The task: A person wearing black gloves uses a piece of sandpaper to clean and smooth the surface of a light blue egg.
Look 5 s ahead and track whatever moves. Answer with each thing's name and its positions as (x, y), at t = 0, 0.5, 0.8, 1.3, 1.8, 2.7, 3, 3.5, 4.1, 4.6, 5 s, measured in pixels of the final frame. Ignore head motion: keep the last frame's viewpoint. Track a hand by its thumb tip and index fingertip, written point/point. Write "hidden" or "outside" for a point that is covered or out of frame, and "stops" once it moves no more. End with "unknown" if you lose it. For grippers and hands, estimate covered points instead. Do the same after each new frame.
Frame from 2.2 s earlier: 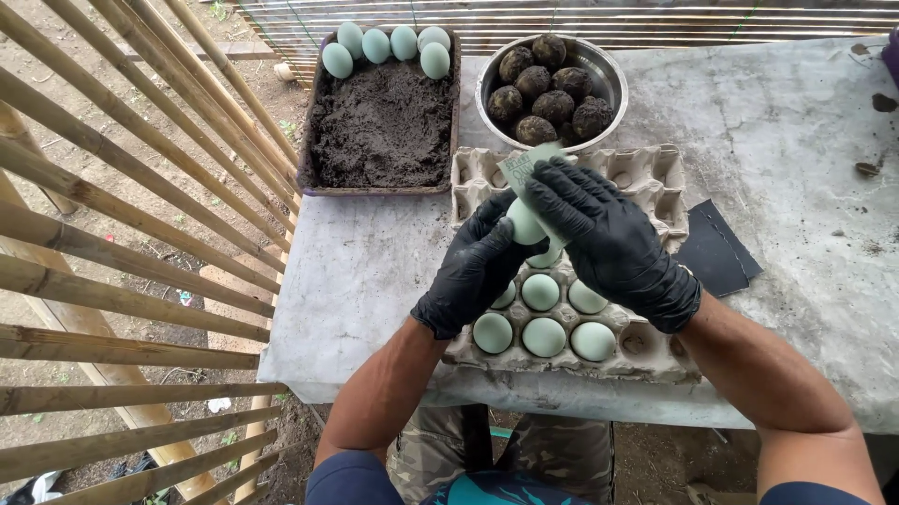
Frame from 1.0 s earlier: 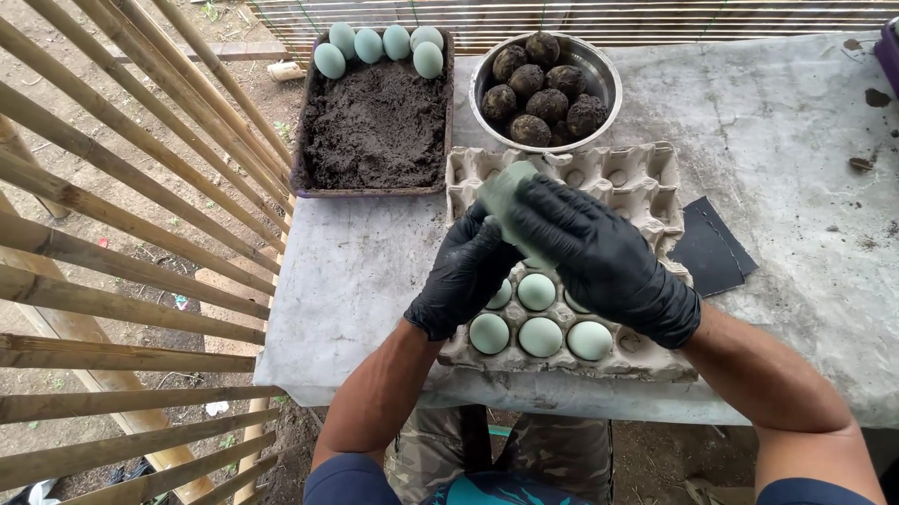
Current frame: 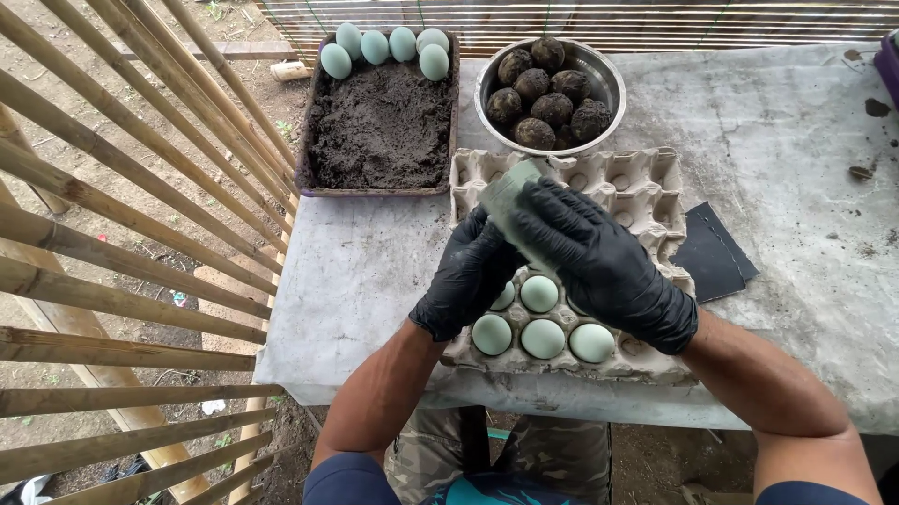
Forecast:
light blue egg: hidden hidden hidden (529, 222) (523, 214) (526, 210) (520, 213) (508, 219) (512, 211) (508, 211) (520, 207)
green-backed sandpaper piece: (518, 209) (523, 199) (513, 215) (545, 203) (542, 197) (545, 200) (517, 212) (528, 203) (537, 194) (527, 208) (539, 195)
right hand: (539, 260)/(506, 222) (537, 245)/(506, 212) (526, 262)/(496, 241) (541, 224)/(529, 184) (551, 226)/(534, 186) (544, 218)/(534, 183) (526, 261)/(501, 232) (533, 250)/(509, 216) (544, 238)/(524, 202) (532, 259)/(508, 219) (547, 226)/(532, 189)

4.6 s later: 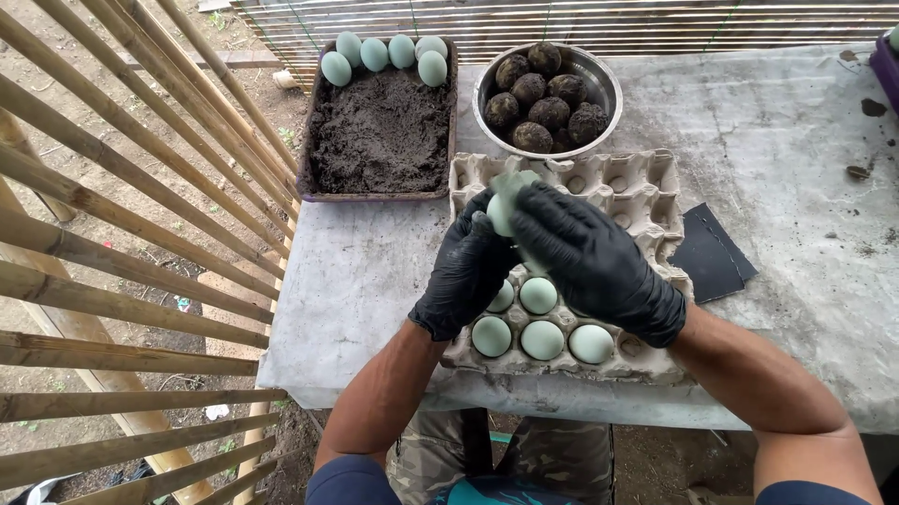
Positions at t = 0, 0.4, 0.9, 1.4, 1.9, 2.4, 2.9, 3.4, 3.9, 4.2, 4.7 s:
light blue egg: (506, 213) (517, 209) (516, 209) (515, 209) (522, 212) (526, 229) (524, 236) (525, 235) (536, 236) (532, 237) (537, 243)
green-backed sandpaper piece: (524, 210) (535, 197) (520, 220) (536, 212) (555, 220) (552, 218) (556, 225) (551, 219) (575, 197) (559, 212) (559, 214)
left hand: (487, 206)/(504, 181) (496, 213)/(510, 186) (511, 221)/(508, 183) (525, 218)/(519, 171) (527, 239)/(522, 176) (532, 255)/(525, 202) (537, 258)/(526, 200) (532, 260)/(524, 208) (538, 264)/(535, 206) (530, 262)/(525, 207) (538, 277)/(532, 210)
right hand: (530, 260)/(506, 221) (543, 228)/(529, 192) (534, 254)/(501, 214) (560, 248)/(523, 209) (569, 264)/(532, 227) (573, 251)/(532, 226) (578, 265)/(533, 250) (581, 253)/(536, 230) (601, 230)/(565, 197) (592, 239)/(549, 209) (580, 251)/(547, 218)

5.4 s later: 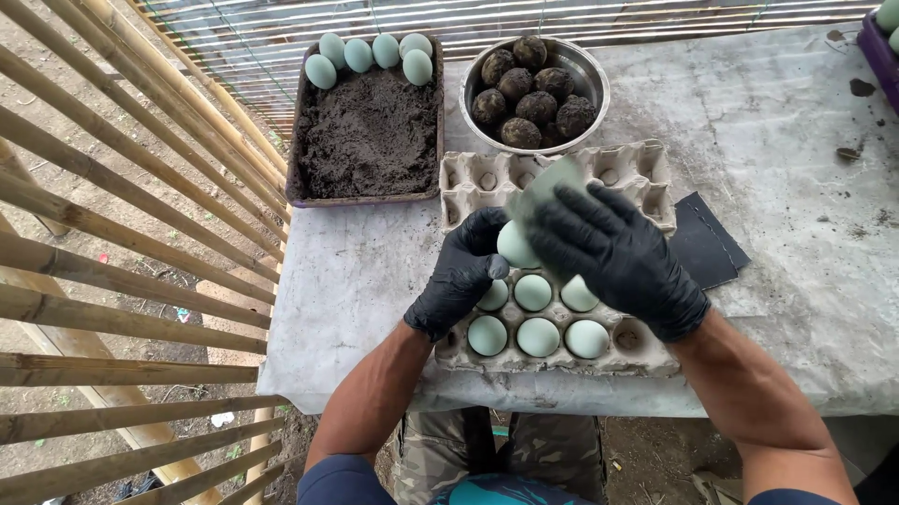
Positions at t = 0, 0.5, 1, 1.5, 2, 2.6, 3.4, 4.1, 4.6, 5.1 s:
light blue egg: (518, 244) (523, 242) (527, 239) (513, 231) (506, 220) (517, 232) (516, 234) (516, 234) (509, 226) (509, 225)
green-backed sandpaper piece: (546, 205) (525, 232) (543, 215) (532, 222) (519, 247) (539, 213) (533, 218) (536, 214) (529, 221) (513, 240)
left hand: (514, 265)/(513, 218) (510, 257)/(516, 209) (528, 262)/(524, 204) (500, 229)/(518, 204) (501, 241)/(505, 191) (522, 253)/(514, 202) (530, 261)/(512, 198) (532, 263)/(518, 201) (517, 251)/(504, 198) (525, 248)/(515, 191)
right hand: (566, 252)/(526, 237) (561, 264)/(518, 255) (572, 244)/(537, 214) (567, 255)/(526, 229) (552, 287)/(507, 274) (562, 242)/(531, 210) (560, 246)/(526, 219) (568, 242)/(529, 221) (557, 255)/(521, 232) (544, 280)/(503, 270)

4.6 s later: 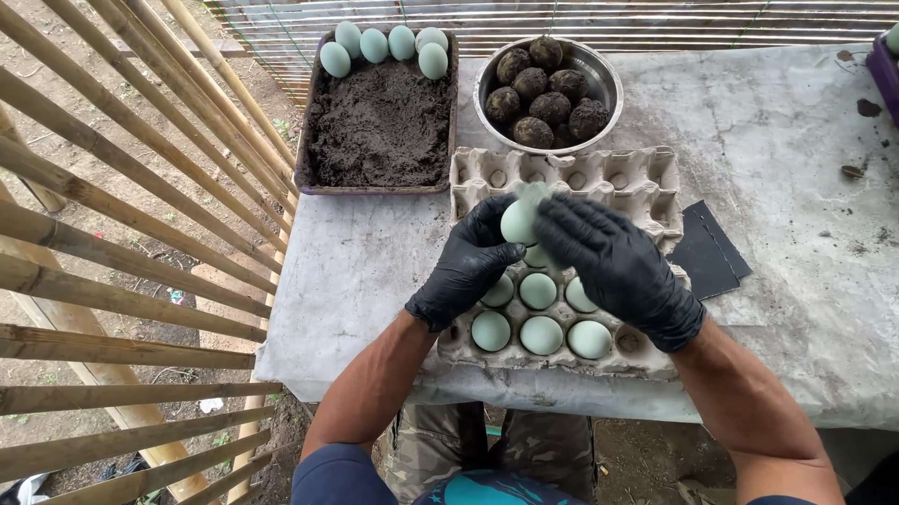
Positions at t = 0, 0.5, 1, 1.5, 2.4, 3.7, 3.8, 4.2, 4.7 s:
green-backed sandpaper piece: (542, 219) (525, 237) (549, 208) (546, 215) (538, 228) stops
left hand: (528, 249)/(517, 196) (537, 245)/(529, 189) (518, 230)/(521, 185) (523, 236)/(518, 188) (527, 232)/(523, 185) (536, 245)/(523, 190) (537, 246)/(525, 190) (537, 252)/(527, 200) (532, 242)/(525, 198)
right hand: (569, 255)/(534, 229) (553, 278)/(514, 267) (577, 242)/(542, 216) (571, 252)/(536, 228) (558, 269)/(520, 256) (557, 274)/(519, 257) (562, 266)/(522, 250) (560, 272)/(522, 254) (562, 261)/(528, 249)

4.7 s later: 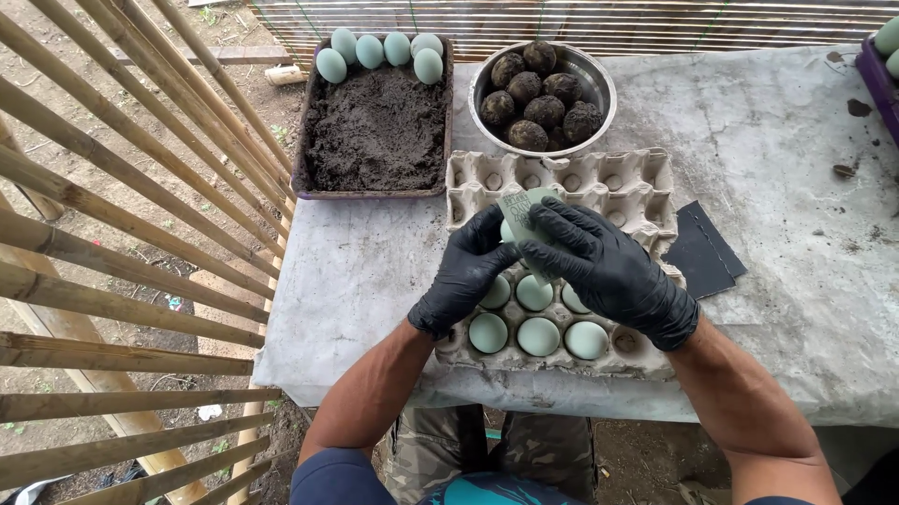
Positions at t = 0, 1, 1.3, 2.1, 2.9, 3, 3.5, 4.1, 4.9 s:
green-backed sandpaper piece: (532, 226) (531, 227) (533, 223) (532, 231) (546, 220) (531, 233) (550, 214) (534, 240) (548, 208)
left hand: (526, 243)/(518, 199) (520, 234)/(525, 204) (504, 229)/(522, 209) (530, 249)/(515, 210) (540, 255)/(519, 209) (538, 249)/(516, 211) (536, 244)/(510, 216) (532, 234)/(518, 221) (528, 243)/(518, 206)
right hand: (556, 262)/(522, 250) (555, 265)/(518, 249) (552, 266)/(521, 249) (551, 275)/(514, 257) (569, 256)/(531, 238) (553, 277)/(517, 267) (567, 250)/(535, 226) (553, 279)/(515, 266) (567, 255)/(534, 233)

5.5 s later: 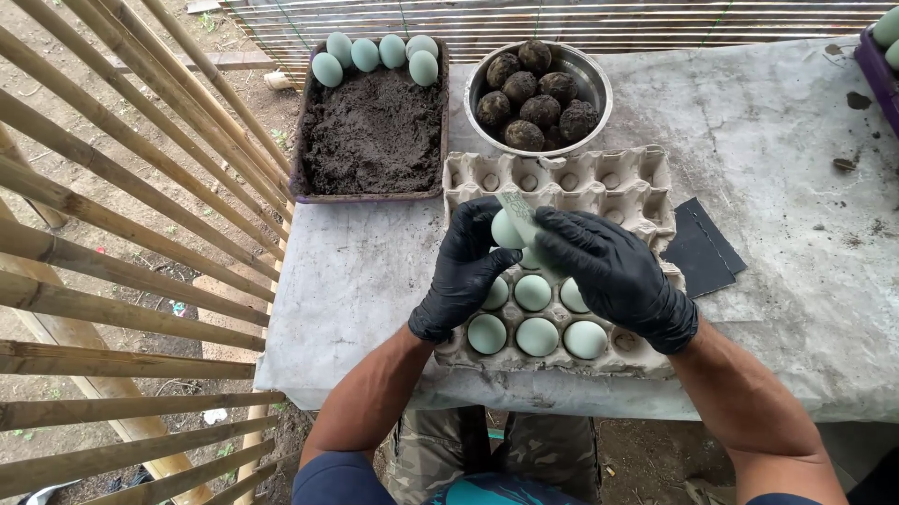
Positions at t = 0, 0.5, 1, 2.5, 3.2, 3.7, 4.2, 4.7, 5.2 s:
green-backed sandpaper piece: (527, 226) (537, 222) (537, 225) (542, 231) (542, 215) (533, 234) (527, 237) (539, 213) (536, 221)
left hand: (521, 249)/(499, 201) (537, 258)/(507, 212) (536, 252)/(516, 229) (514, 242)/(514, 205) (497, 231)/(516, 214) (509, 236)/(518, 208) (511, 222)/(519, 198) (517, 235)/(516, 197) (512, 234)/(512, 201)
right hand: (564, 266)/(531, 240) (551, 252)/(537, 215) (548, 262)/(537, 221) (557, 263)/(532, 217) (562, 244)/(532, 212) (550, 267)/(520, 235) (549, 279)/(511, 255) (561, 247)/(534, 218) (555, 251)/(528, 223)

